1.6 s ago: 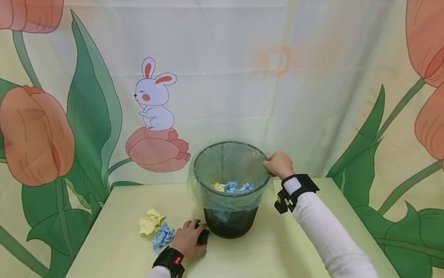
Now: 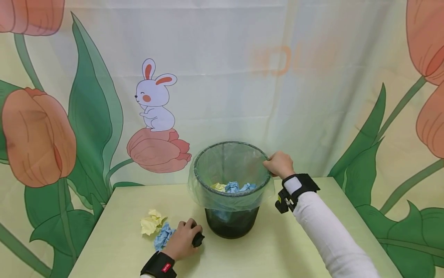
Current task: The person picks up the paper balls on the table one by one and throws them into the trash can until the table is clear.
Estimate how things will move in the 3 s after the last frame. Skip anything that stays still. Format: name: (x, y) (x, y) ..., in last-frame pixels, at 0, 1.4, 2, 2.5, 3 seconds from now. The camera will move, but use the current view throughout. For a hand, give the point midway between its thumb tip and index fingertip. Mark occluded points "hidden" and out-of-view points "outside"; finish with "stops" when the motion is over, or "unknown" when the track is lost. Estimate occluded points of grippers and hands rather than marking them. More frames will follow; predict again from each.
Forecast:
black paper ball: (198, 239) (180, 196) (178, 180) (177, 168) (186, 158)
left hand: (198, 228) (182, 191) (181, 176) (180, 165) (188, 157)

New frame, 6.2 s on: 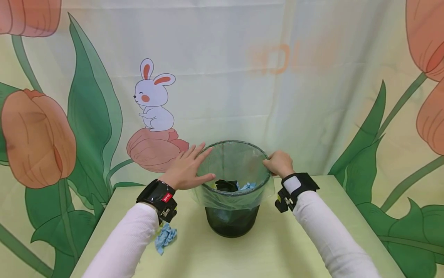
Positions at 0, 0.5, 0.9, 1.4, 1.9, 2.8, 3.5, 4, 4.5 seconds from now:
blue paper ball: (166, 238) (166, 238) (166, 238) (166, 238) (166, 238) (166, 238) (174, 243) (177, 245) (176, 237)

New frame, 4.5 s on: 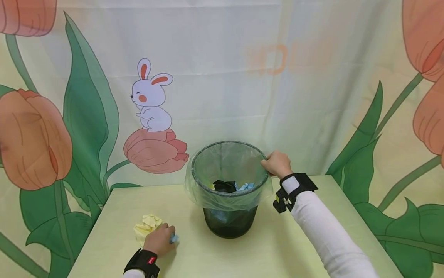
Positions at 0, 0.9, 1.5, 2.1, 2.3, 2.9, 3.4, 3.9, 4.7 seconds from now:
blue paper ball: (173, 239) (169, 215) (170, 199) (170, 187) (171, 183) (176, 173) (180, 162) (193, 158) (212, 157)
left hand: (174, 229) (171, 207) (172, 193) (173, 183) (174, 180) (178, 170) (182, 160) (193, 157) (209, 156)

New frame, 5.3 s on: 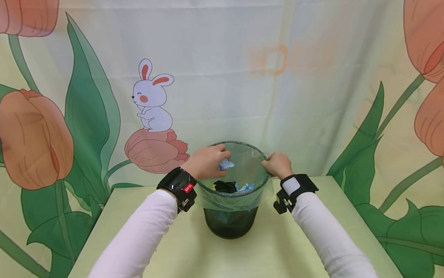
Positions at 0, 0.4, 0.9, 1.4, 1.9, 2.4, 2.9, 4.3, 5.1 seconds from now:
blue paper ball: (225, 164) (226, 167) (209, 185) stops
left hand: (221, 164) (223, 165) (222, 166) (216, 160) (192, 158) (176, 171) (168, 189) (164, 226) (165, 227)

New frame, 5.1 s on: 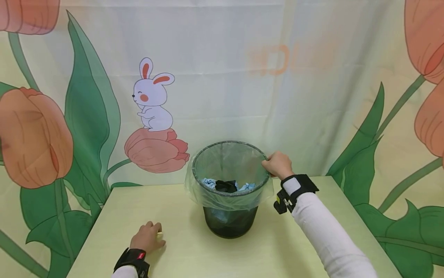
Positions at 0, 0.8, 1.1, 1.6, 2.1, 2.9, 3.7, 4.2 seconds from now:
yellow paper ball: (159, 234) (162, 219) (164, 210) (163, 190) (167, 178) (179, 164) (203, 156) (218, 156)
left hand: (165, 227) (166, 211) (166, 204) (165, 187) (169, 174) (181, 161) (201, 154) (215, 155)

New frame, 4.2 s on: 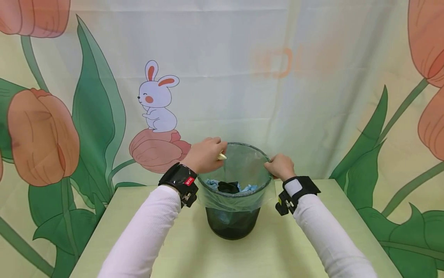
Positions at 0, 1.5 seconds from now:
yellow paper ball: (221, 157) (229, 188)
left hand: (217, 156) (237, 165)

